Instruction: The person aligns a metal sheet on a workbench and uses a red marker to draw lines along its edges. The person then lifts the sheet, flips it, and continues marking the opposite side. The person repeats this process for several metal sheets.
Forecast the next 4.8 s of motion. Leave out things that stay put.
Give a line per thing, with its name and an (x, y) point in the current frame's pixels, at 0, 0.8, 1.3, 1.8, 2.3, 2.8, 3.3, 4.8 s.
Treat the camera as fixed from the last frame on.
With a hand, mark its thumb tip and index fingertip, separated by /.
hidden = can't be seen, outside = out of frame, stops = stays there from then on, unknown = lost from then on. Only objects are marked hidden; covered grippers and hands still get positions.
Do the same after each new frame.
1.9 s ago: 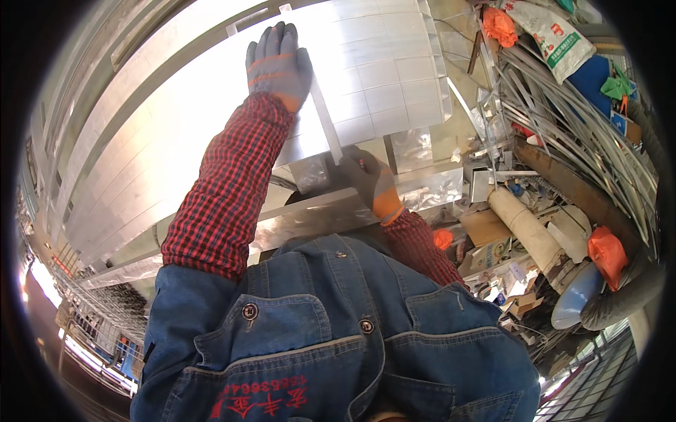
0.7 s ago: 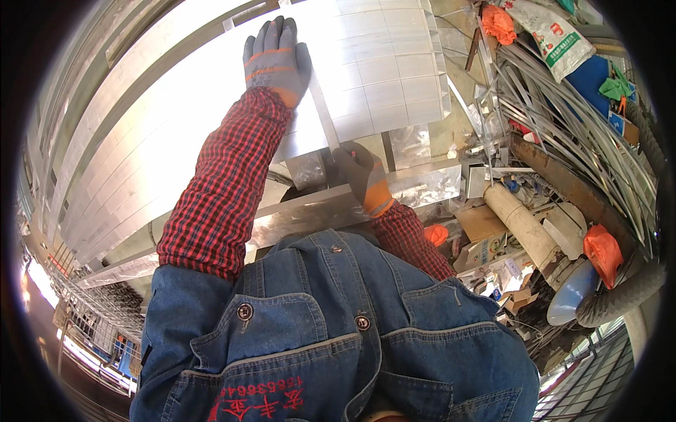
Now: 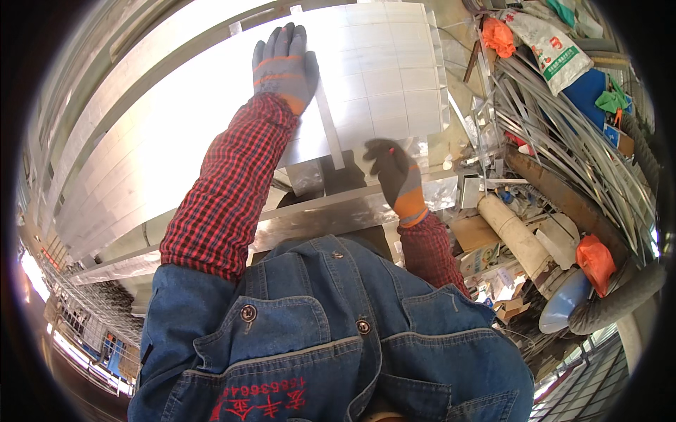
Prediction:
red marking pencil: (392, 151) (367, 138) (358, 136) (358, 136) (360, 153) (341, 88) (319, 24) hidden
right hand: (379, 150)/(369, 143) (346, 155)/(348, 142) (343, 155)/(341, 144) (342, 154)/(341, 142) (335, 170)/(346, 157) (353, 125)/(358, 101) (322, 28)/(322, 27) (361, 180)/(359, 167)

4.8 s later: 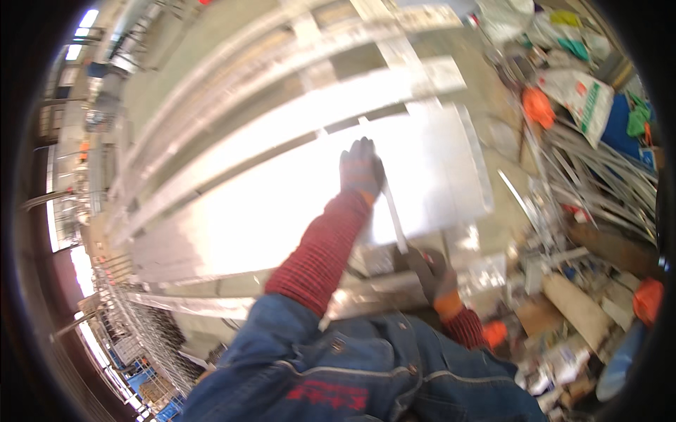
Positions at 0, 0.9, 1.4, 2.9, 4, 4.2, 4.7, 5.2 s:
narrow metal straightedge strip: (384, 186) (387, 178) (368, 183) (357, 191) stops
left hand: (375, 161)/(370, 144) (380, 160)/(370, 137) (362, 168)/(349, 143) (351, 171)/(342, 147) (343, 178)/(336, 142) (341, 179)/(336, 142) (341, 181)/(336, 142) (351, 173)/(340, 144)
right hand: (420, 260)/(419, 250) (400, 238)/(397, 241) (393, 245)/(386, 244) (372, 249)/(369, 249) stops

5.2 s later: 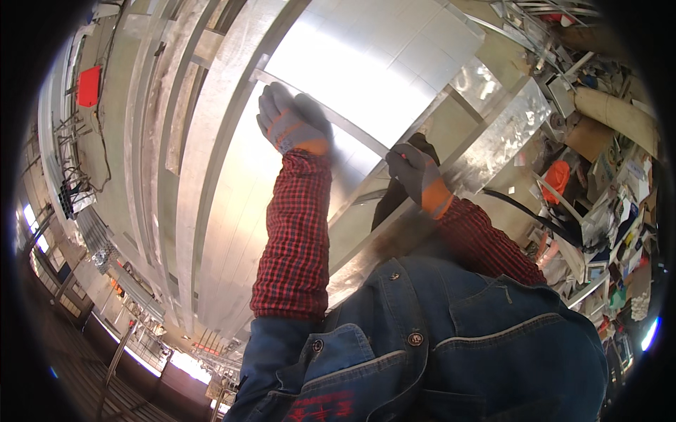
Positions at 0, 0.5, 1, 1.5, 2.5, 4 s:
red marking pencil: (404, 156) (404, 156) (403, 157) (435, 144) (274, 69) hidden
right hand: (388, 155)/(387, 159) (391, 157)/(390, 162) (389, 156)/(390, 162) (418, 142)/(413, 144) (284, 64)/(278, 62) (414, 154)/(407, 141)

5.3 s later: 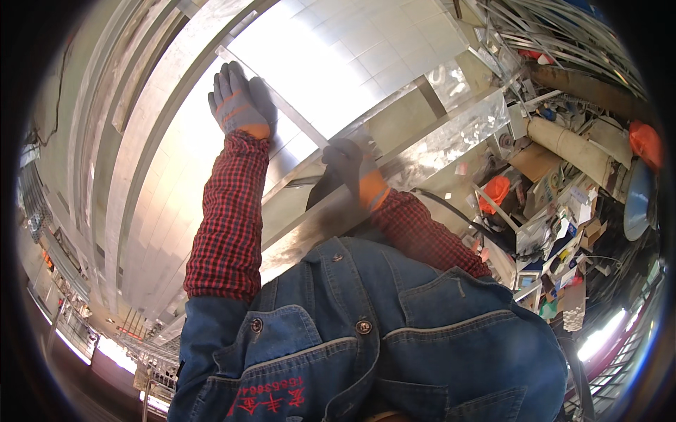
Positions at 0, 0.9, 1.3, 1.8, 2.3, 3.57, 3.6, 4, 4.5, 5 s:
right hand: (331, 167)/(327, 157) (326, 150)/(324, 152) (326, 150)/(324, 152) (326, 149)/(324, 152) (326, 149)/(325, 150) (329, 148)/(329, 158) (329, 148)/(329, 158) (330, 148)/(329, 158) (330, 148)/(329, 159) (344, 152)/(342, 155)

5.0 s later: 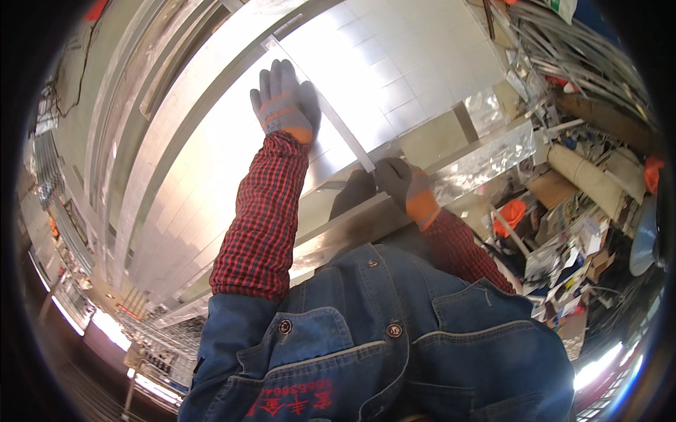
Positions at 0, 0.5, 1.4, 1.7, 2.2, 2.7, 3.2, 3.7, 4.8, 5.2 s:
narrow metal straightedge strip: (321, 103) (327, 103) (329, 104) (330, 103) (332, 107) (321, 108) (294, 121) stops
red marking pencil: hidden (317, 64) (318, 76) (354, 124) hidden hidden hidden hidden hidden hidden
left hand: (305, 85)/(283, 61) (310, 86)/(290, 62) (312, 85)/(290, 61) (310, 83)/(289, 60) (309, 80)/(287, 57) (299, 84)/(274, 61) (282, 107)/(258, 87) (284, 108)/(261, 85) (283, 110)/(264, 91) (287, 107)/(264, 86)
right hand: (379, 165)/(376, 168) (323, 73)/(326, 68) (321, 82)/(329, 82) (364, 128)/(365, 129) (391, 165)/(386, 160) (360, 172)/(357, 168) (340, 178)/(336, 178) (338, 176)/(334, 176) stops

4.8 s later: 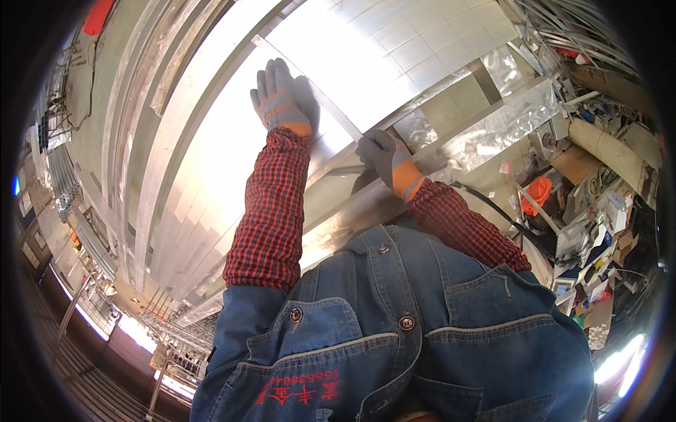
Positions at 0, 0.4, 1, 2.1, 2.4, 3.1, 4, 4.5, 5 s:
red marking pencil: hidden hidden hidden hidden hidden (282, 35) (339, 92) hidden hidden
right hand: (362, 141)/(360, 147) (362, 140)/(360, 147) (362, 141)/(360, 147) (364, 142)/(362, 149) (386, 140)/(383, 134) (284, 35)/(292, 33) (354, 97)/(347, 90) (386, 143)/(383, 137) (361, 152)/(358, 148)

